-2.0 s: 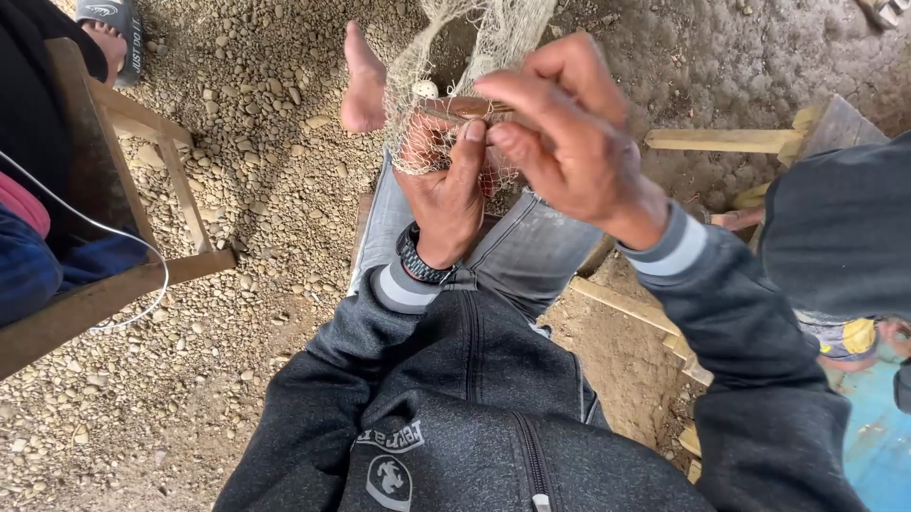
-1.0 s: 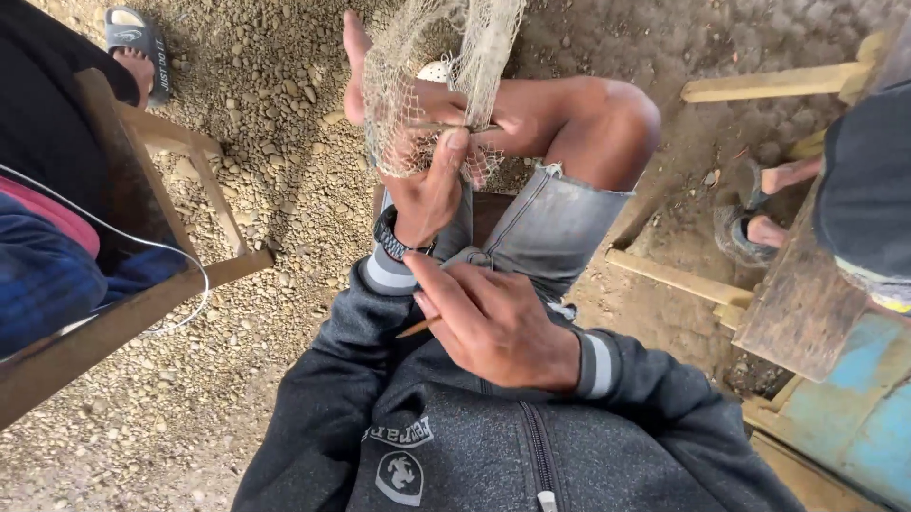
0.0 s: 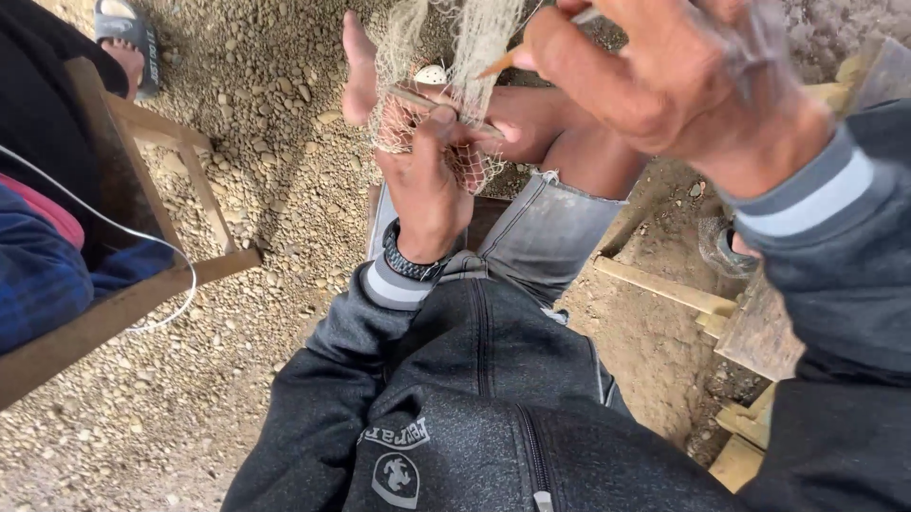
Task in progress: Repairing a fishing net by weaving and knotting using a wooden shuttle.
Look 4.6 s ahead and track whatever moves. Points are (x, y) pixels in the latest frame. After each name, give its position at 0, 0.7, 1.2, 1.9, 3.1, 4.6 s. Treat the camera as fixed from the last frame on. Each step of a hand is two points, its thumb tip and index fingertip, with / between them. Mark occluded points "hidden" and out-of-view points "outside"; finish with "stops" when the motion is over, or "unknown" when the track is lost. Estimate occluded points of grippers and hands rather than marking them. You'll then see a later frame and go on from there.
beige fishing net: (441, 78) (438, 70) (433, 70) (409, 64) (440, 96) (414, 44)
wooden netting shuttle: (512, 58) (487, 89) (498, 77) hidden (443, 362) (481, 129)
short flat mesh gauge stick: (438, 111) (440, 110) (436, 109) (429, 90) (453, 149) (441, 57)
left hand: (446, 110)/(437, 102) (450, 106)/(330, 49) (447, 109)/(331, 66) (449, 115)/(355, 49) (453, 146)/(379, 117) (414, 93)/(407, 50)
right hand: (491, 34)/(575, 40) (501, 61)/(525, 70) (518, 45)/(523, 45) (449, 153)/(417, 120) (442, 336)/(415, 312) (484, 165)/(482, 166)

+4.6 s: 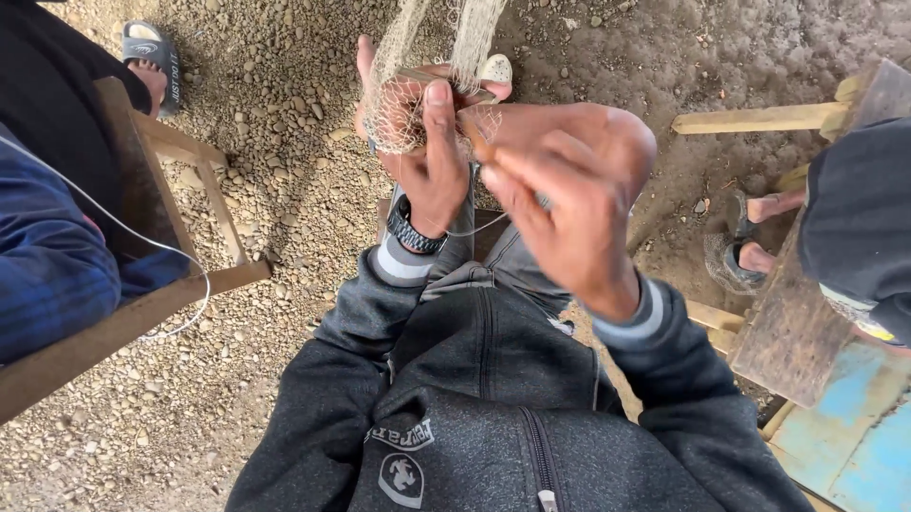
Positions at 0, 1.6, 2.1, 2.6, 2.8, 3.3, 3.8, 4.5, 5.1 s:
beige fishing net: (420, 71) (406, 60) (400, 51) (385, 62) (389, 59) (400, 78) (408, 80) (427, 91) (449, 123)
wooden netting shuttle: (481, 145) (476, 121) (485, 112) (500, 98) (509, 90) (551, 65) (539, 118) (498, 266) (475, 350)
short flat mesh gauge stick: (444, 82) hidden hidden hidden hidden (446, 109) (428, 87) (443, 125) hidden
left hand: (419, 115)/(413, 77) (445, 87)/(368, 82) (373, 90)/(437, 91) (413, 96)/(414, 74) (419, 109)/(430, 109) (438, 101)/(436, 78) (444, 120)/(446, 109) (456, 124)/(437, 89) (471, 177)/(409, 153)
right hand: (485, 178)/(483, 180) (448, 51)/(463, 58) unknown

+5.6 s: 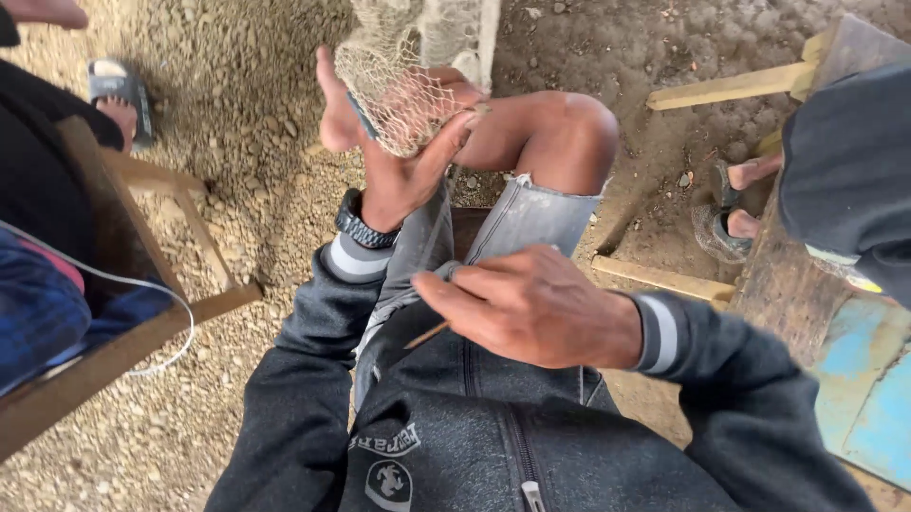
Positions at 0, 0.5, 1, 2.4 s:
beige fishing net: (410, 68) (403, 63) (402, 40) (468, 55)
short flat mesh gauge stick: hidden hidden (422, 46) (504, 96)
left hand: (465, 117)/(406, 65) (421, 82)/(306, 47) (430, 81)/(390, 35) (487, 87)/(506, 56)
right hand: (443, 297)/(425, 277) (545, 28)/(582, 58) (541, 63)/(558, 96) (532, 207)/(512, 168)

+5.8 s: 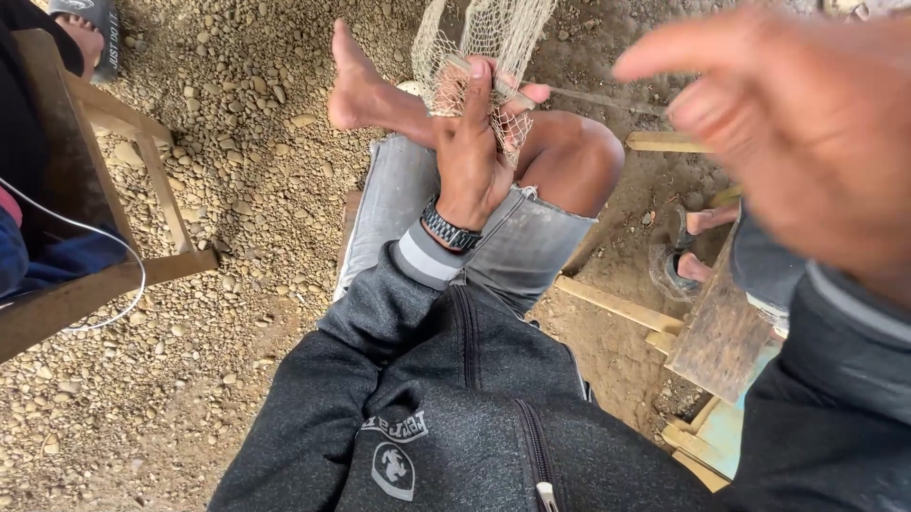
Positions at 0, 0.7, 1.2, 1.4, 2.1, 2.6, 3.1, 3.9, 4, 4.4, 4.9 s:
beige fishing net: (481, 50) (462, 47) (468, 61) (470, 63) (483, 76) (461, 67) (475, 58) (490, 58) stops
wooden netting shuttle: hidden (638, 185) (572, 114) (552, 103) (513, 55) (499, 49) (543, 57) (570, 63) (576, 37) (564, 77) (551, 83)
short flat mesh gauge stick: (498, 85) (482, 86) (473, 120) (472, 124) (466, 102) (462, 87) (471, 84) (497, 79) (494, 77) (492, 91) (489, 96)
left hand: (483, 115)/(483, 67) (453, 68)/(469, 74) (466, 125)/(496, 122) (469, 131)/(497, 116) (518, 151)/(539, 143) (492, 119)/(481, 79) (473, 94)/(499, 85) (497, 93)/(527, 81) (495, 90)/(523, 79) (486, 95)/(512, 83) (487, 103)/(511, 91)
right hand: (712, 90)/(645, 51) (659, 170)/(631, 154) (587, 106)/(618, 115) (578, 91)/(598, 113) (543, 68)/(567, 81) (500, 65)/(495, 40) (533, 57)/(518, 54) (567, 48)/(544, 51) (564, 56)/(550, 23) (580, 52)/(595, 78) (578, 62)/(595, 94)

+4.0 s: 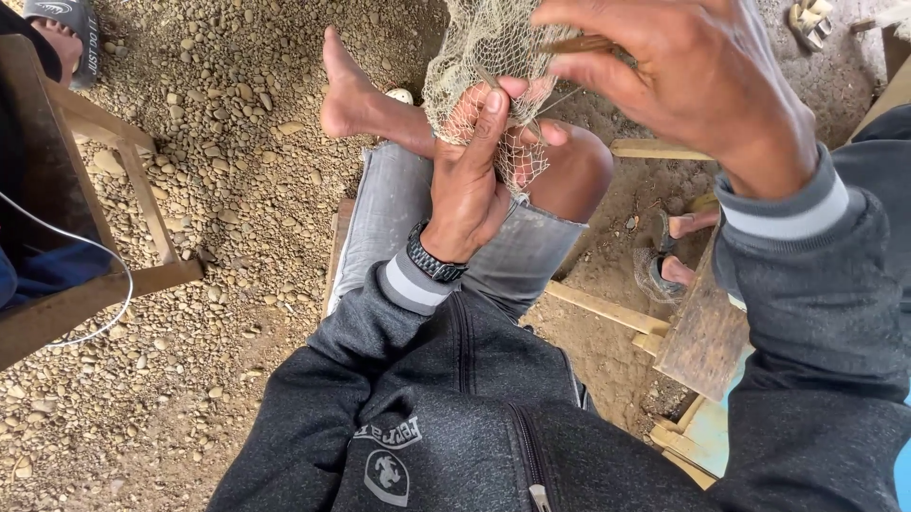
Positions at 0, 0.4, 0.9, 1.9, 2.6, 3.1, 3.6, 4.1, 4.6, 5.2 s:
beige fishing net: (487, 64) (489, 63) (489, 65) (489, 66) (493, 68) (495, 71) (486, 69) (452, 69) (477, 67) (466, 74)
wooden netting shuttle: (576, 46) (564, 85) (550, 91) (557, 90) (553, 91) (559, 93) (533, 94) (522, 75) (693, 153) (502, 284)
short flat mesh gauge stick: (495, 84) (494, 98) (490, 103) (492, 103) (495, 101) (496, 103) (487, 101) (478, 95) (469, 89) (464, 95)
left hand: (497, 98)/(523, 86) (488, 102)/(512, 90) (489, 110)/(512, 98) (488, 107)/(510, 96) (491, 107)/(514, 91) (493, 107)/(513, 97) (486, 102)/(508, 90) (480, 108)/(481, 79) (469, 89)/(484, 75) (447, 85)/(469, 84)
right hand: (565, 64)/(551, 32) (580, 60)/(596, 86) (577, 70)/(595, 102) (578, 78)/(581, 92) (572, 84)/(572, 89) (556, 85)/(559, 85) (546, 76)/(549, 71) (476, 64)/(474, 72) (725, 132)/(697, 74) (491, 243)/(476, 220)

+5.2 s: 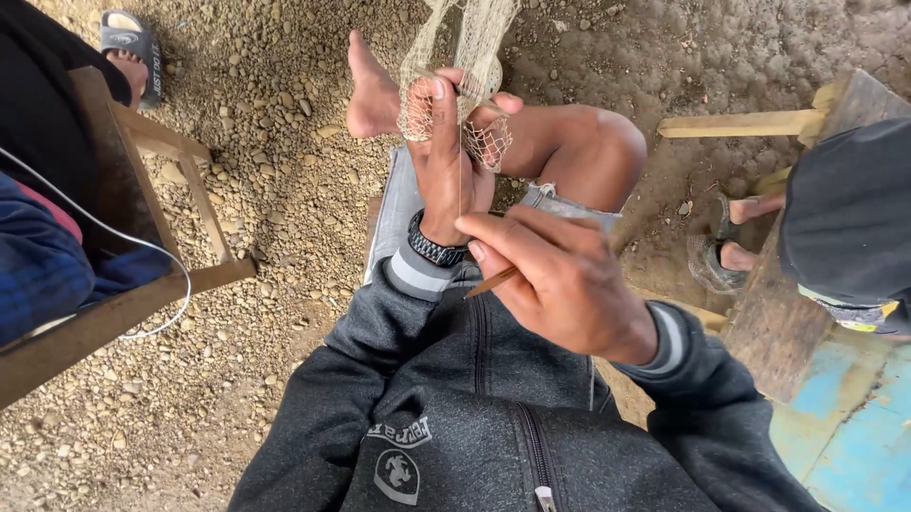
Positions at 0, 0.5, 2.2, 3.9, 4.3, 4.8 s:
beige fishing net: (458, 68) (467, 69) (440, 65) (466, 64) (469, 72) (472, 85)
wooden netting shuttle: (492, 282) (420, 316) hidden (402, 298) (417, 305) (432, 311)
short flat mesh gauge stick: (458, 90) (463, 106) (455, 96) (462, 105) (471, 105) (472, 125)
left hand: (438, 81)/(464, 77) (455, 104)/(475, 106) (441, 91)/(463, 93) (426, 140)/(472, 115) (477, 108)/(486, 108) (474, 128)/(482, 121)
right hand: (482, 240)/(464, 218) (404, 281)/(390, 233) unknown

